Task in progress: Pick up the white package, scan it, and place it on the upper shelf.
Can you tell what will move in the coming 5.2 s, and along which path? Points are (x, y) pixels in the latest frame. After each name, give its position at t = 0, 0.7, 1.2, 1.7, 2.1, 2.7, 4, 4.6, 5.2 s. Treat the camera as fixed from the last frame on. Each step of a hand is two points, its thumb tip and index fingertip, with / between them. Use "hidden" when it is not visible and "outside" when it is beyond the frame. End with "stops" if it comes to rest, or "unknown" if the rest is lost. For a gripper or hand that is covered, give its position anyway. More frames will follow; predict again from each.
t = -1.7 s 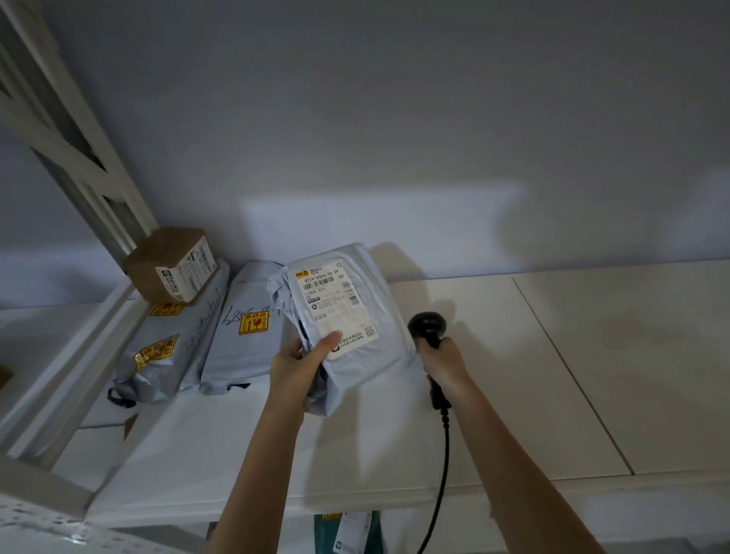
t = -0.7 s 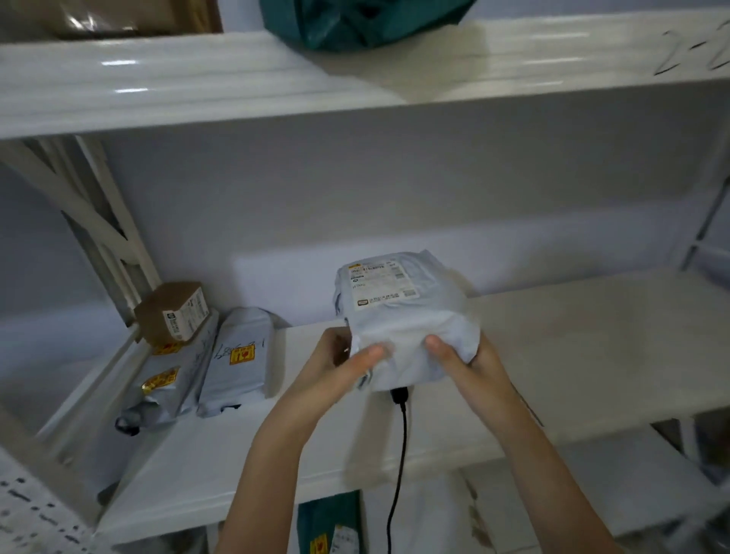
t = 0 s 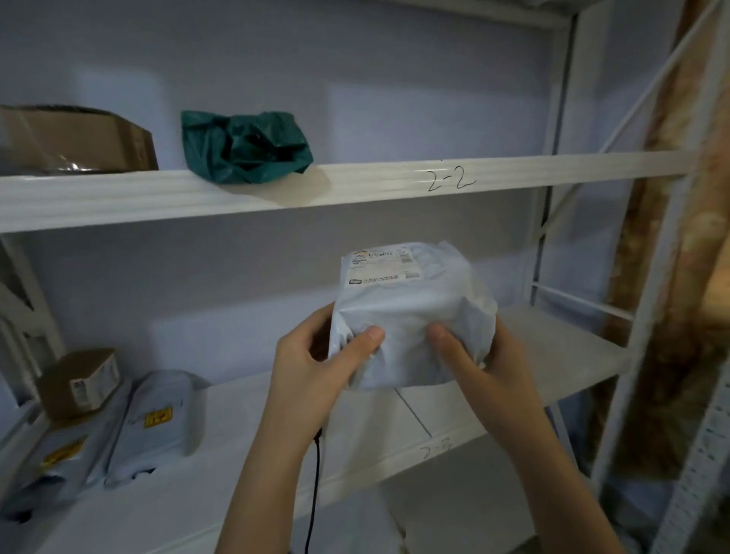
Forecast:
bulky white mailer package: (411, 311) (468, 122) (411, 130) (393, 132) (386, 135) stops
flat white mailer with fragile sticker: (154, 425) (154, 425) (154, 425) (154, 425) (154, 425) (154, 425) (172, 391) (185, 399) (237, 368)
left hand: (377, 332)/(372, 317) (445, 92)/(446, 97) (394, 102)/(391, 123) (380, 107)/(361, 119) (344, 230)/(349, 232) (171, 451)/(133, 440) (190, 404)/(174, 417) (171, 392)/(166, 399) (225, 399)/(220, 389)
right hand: (437, 334)/(446, 297) (511, 102)/(514, 97) (437, 113)/(442, 110) (418, 119)/(422, 142) (415, 221)/(408, 221) (216, 425)/(218, 425) (196, 412)/(188, 421) (214, 408)/(229, 406) (270, 381)/(266, 375)

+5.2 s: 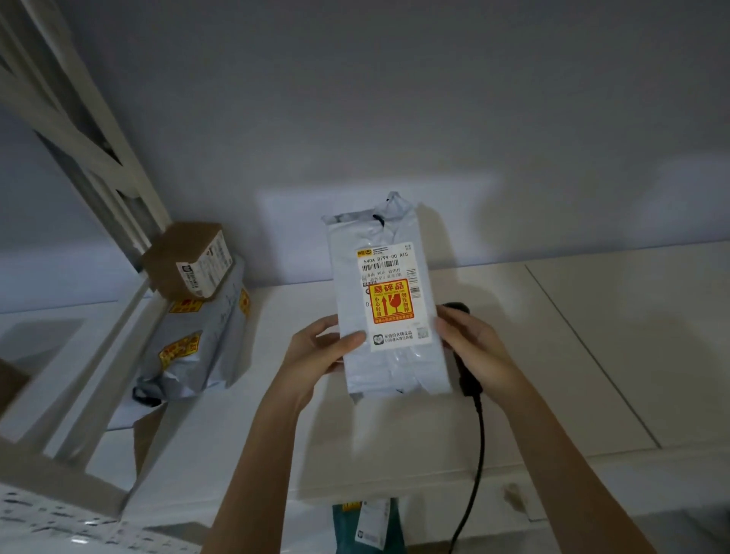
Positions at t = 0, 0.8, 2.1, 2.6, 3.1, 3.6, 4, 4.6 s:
flat white mailer with fragile sticker: (386, 299) (387, 290) (355, 302) (383, 321) (621, 351) outside hidden hidden
black corded barcode scanner: (463, 348) (487, 319) (455, 341) (448, 355) stops
left hand: (364, 337)/(355, 317) (371, 329)/(349, 306) (343, 327)/(324, 319) (355, 329)/(350, 332) (539, 326)/(516, 326) outside unknown
right hand: (430, 323)/(421, 311) (461, 325)/(471, 317) (439, 331)/(445, 341) (458, 321)/(472, 322) (615, 346)/(599, 333) outside unknown

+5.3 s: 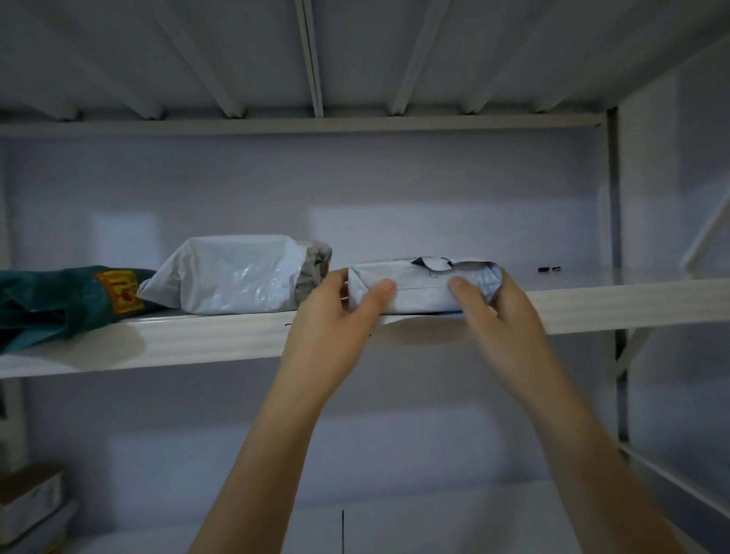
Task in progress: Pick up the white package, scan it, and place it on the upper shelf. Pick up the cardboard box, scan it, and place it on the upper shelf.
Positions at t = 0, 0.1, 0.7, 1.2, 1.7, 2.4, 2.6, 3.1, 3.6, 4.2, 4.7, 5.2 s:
flat white mailer with fragile sticker: (422, 287) (416, 286) (402, 281) stops
small cardboard box with label: (27, 500) (27, 500) (27, 500) (27, 500) (27, 500) (27, 500) (32, 501) (75, 493) (134, 534) (179, 536) (168, 537) (187, 526)
left hand: (388, 278)/(381, 284) (385, 275)/(365, 287) (388, 339)/(367, 296) outside/(273, 523) outside outside (30, 497)/outside (33, 484)/(20, 480) (52, 544)/(76, 525) (111, 553)/(115, 531) (113, 553)/(111, 522) (130, 553)/(132, 519)
right hand: (451, 278)/(458, 293) (444, 279)/(448, 291) (412, 332)/(431, 288) (325, 504)/(320, 479) outside outside outside (33, 551)/(53, 545) (90, 536)/(114, 527) outside outside outside

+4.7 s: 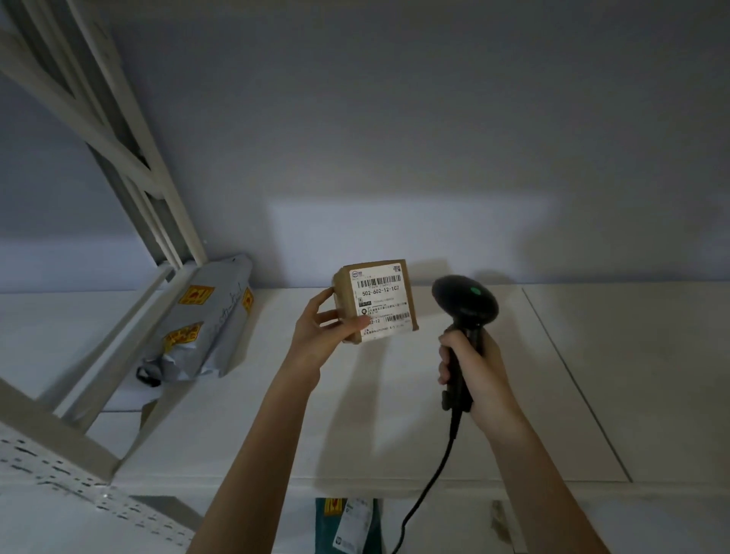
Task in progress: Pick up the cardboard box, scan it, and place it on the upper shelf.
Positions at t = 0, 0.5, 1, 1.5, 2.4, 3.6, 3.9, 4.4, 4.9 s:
small cardboard box with label: (375, 300) (389, 292) (381, 305) (359, 321) (635, 333) hidden hidden hidden hidden
black corded barcode scanner: (464, 331) (427, 347) (459, 351) (433, 362) (428, 366) stops
left hand: (368, 317)/(337, 286) (382, 317)/(355, 284) (366, 324)/(342, 292) (340, 332)/(331, 318) (699, 396)/(634, 338) unknown
right hand: (437, 339)/(441, 339) (404, 358)/(410, 359) (434, 353)/(439, 352) (419, 350)/(423, 362) (718, 392)/outside unknown

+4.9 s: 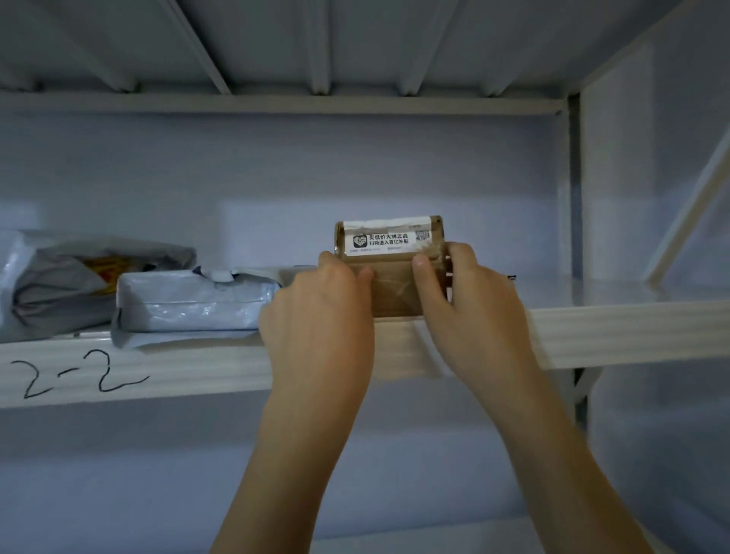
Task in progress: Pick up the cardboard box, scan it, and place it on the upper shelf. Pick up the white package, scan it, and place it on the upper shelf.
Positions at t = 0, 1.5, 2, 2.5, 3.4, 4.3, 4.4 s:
left hand: (367, 252)/(345, 270) outside outside outside outside outside outside
right hand: (419, 249)/(427, 254) outside outside outside outside outside outside

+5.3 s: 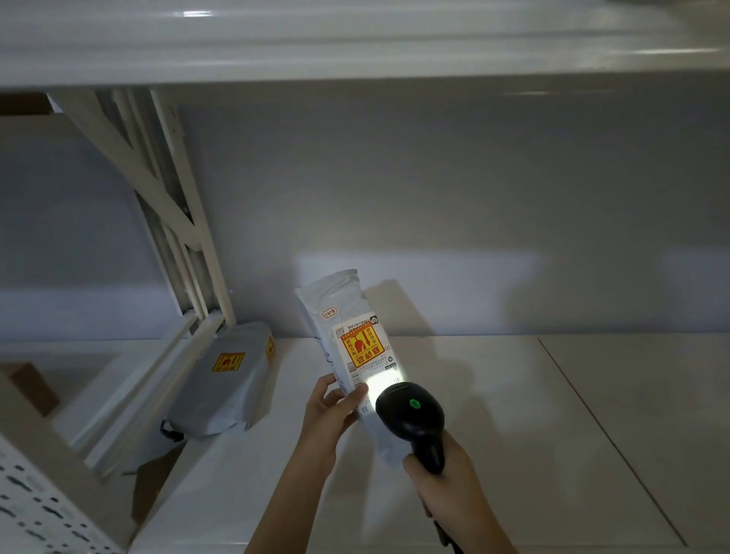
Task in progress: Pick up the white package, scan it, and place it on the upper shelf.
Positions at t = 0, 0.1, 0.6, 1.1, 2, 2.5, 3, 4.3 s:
narrow white mailer with fragile stickers: (357, 360) (357, 360) (352, 364) (306, 376) (608, 417) hidden hidden outside
black corded barcode scanner: (421, 445) (421, 446) (417, 447) (421, 406) (461, 398) hidden hidden hidden
left hand: (363, 390)/(350, 376) (365, 391)/(350, 375) (356, 397)/(343, 382) (304, 395)/(292, 383) (585, 371)/(575, 393) unknown
right hand: (408, 463)/(407, 454) (407, 464)/(406, 452) (406, 473)/(401, 453) (407, 393)/(416, 402) (689, 458)/(650, 383) unknown

